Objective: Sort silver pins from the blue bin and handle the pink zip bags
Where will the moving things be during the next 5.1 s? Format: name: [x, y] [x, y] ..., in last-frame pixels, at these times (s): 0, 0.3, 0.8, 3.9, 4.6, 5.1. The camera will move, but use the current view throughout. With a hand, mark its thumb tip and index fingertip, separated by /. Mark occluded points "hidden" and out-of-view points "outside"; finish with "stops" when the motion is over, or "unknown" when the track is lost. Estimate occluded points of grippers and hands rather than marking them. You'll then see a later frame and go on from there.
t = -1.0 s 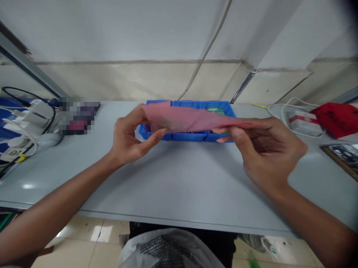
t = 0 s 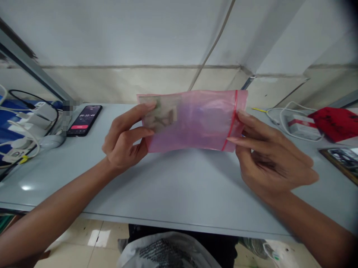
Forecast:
left hand: [151, 129]/[155, 137] [153, 127]/[154, 129] [167, 127]/[156, 126] [156, 202]/[163, 194] [176, 139]/[176, 135] [165, 124]/[170, 111]
right hand: [234, 141]/[233, 136] [228, 140]/[234, 127] [233, 146]/[217, 147] [267, 211]/[256, 204] [207, 145]/[199, 138] [213, 143]/[202, 140]

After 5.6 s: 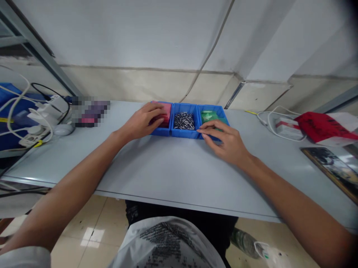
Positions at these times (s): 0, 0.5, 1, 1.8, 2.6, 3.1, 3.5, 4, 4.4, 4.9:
stack of pink zip bags: [163, 113] [163, 113] [163, 113] [163, 113] [158, 112] [156, 114] [155, 115] [156, 107] [188, 73] [191, 140]
left hand: [164, 120]/[166, 115] [169, 124]/[169, 121] [175, 132]/[176, 126] [175, 131]/[179, 126] [151, 103]/[154, 103] [147, 102]/[148, 99] [146, 102]/[148, 99] [144, 103]/[146, 100] [148, 99]/[150, 97] [181, 141]/[179, 120]
right hand: [205, 136]/[196, 133] [203, 136]/[195, 132] [203, 134]/[196, 131] [204, 132]/[198, 131] [167, 121]/[162, 116] [159, 120]/[152, 108] [163, 116]/[149, 104] [160, 118]/[148, 96] [190, 83]/[196, 57] [192, 159]/[188, 134]

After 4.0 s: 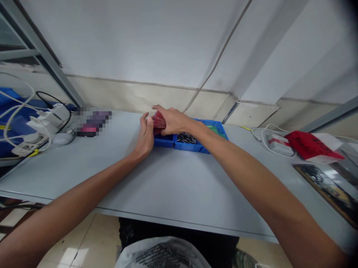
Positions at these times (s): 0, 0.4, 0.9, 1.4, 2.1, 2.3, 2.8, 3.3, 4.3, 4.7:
stack of pink zip bags: [159, 121] [195, 98] [197, 159] [180, 178] [168, 168] [170, 168] [174, 169] [171, 167] [173, 166] [175, 165]
left hand: [149, 116]/[150, 113] [154, 114]/[155, 111] [186, 158]/[183, 136] [166, 170]/[166, 155] [155, 184]/[159, 164] [151, 173]/[156, 163] [155, 180]/[160, 170] [153, 181]/[164, 170] [160, 179]/[165, 166] [161, 179]/[169, 166]
right hand: [162, 131]/[153, 109] [194, 104]/[201, 83] [195, 174]/[194, 153] [182, 204]/[174, 158] [169, 183]/[164, 155] [175, 180]/[172, 152] [179, 182]/[176, 154] [177, 182]/[172, 154] [178, 177]/[173, 151] [183, 178]/[177, 153]

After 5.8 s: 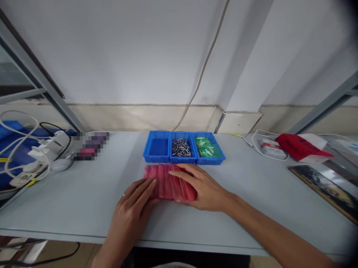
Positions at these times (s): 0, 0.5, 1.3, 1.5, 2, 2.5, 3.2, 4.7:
stack of pink zip bags: [169, 183] [171, 181] [174, 181] [175, 182] [175, 180] [176, 182] [175, 180] [189, 182]
left hand: [155, 197]/[158, 182] [165, 199]/[169, 188] [171, 198]/[178, 188] [173, 199]/[177, 185] [172, 197]/[180, 187] [171, 197]/[180, 185] [184, 198]/[188, 186] [198, 195]/[201, 191]
right hand: [177, 203]/[170, 173] [178, 200]/[174, 170] [183, 205]/[178, 169] [185, 207]/[179, 171] [184, 205]/[179, 170] [194, 204]/[181, 171] [191, 195]/[184, 171] [228, 197]/[218, 179]

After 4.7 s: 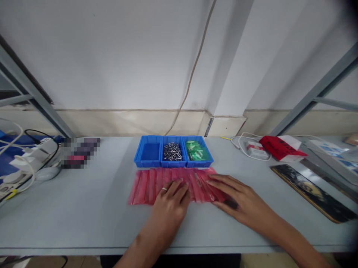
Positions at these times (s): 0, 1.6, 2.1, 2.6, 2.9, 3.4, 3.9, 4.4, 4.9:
stack of pink zip bags: [179, 185] [176, 183] [176, 191] [176, 186] [175, 185] [179, 185] [178, 183] [177, 186] [177, 186]
left hand: [187, 197]/[191, 193] outside unknown
right hand: [216, 198]/[207, 180] [214, 203]/[205, 180] [208, 204]/[200, 184] [206, 199]/[198, 179] [207, 199]/[202, 180] [206, 199]/[198, 183] [195, 199]/[189, 182] [182, 153]/[174, 147] [171, 153]/[165, 149]

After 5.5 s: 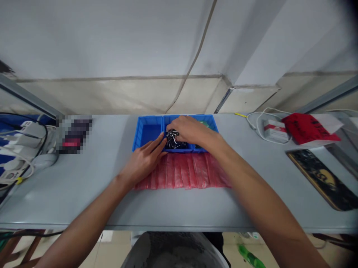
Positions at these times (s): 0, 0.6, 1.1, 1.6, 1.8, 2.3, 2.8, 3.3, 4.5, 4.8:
handful of silver pins: [173, 136] [175, 132] [168, 165] [174, 170] stops
handful of silver pins: hidden hidden hidden hidden hidden hidden hidden [173, 139] [175, 142] [164, 163]
left hand: [164, 155]/[170, 140] [151, 146]/[154, 141] [149, 147]/[151, 146] [161, 154]/[165, 147] [163, 147]/[165, 141] unknown
right hand: [176, 134]/[170, 135] [179, 136]/[170, 133] [179, 156]/[173, 162] [183, 159]/[178, 163] [189, 158]/[181, 162] [183, 138]/[173, 132] [174, 143]/[169, 142] [180, 142]/[168, 139] [180, 145]/[173, 148] [175, 160]/[170, 167]

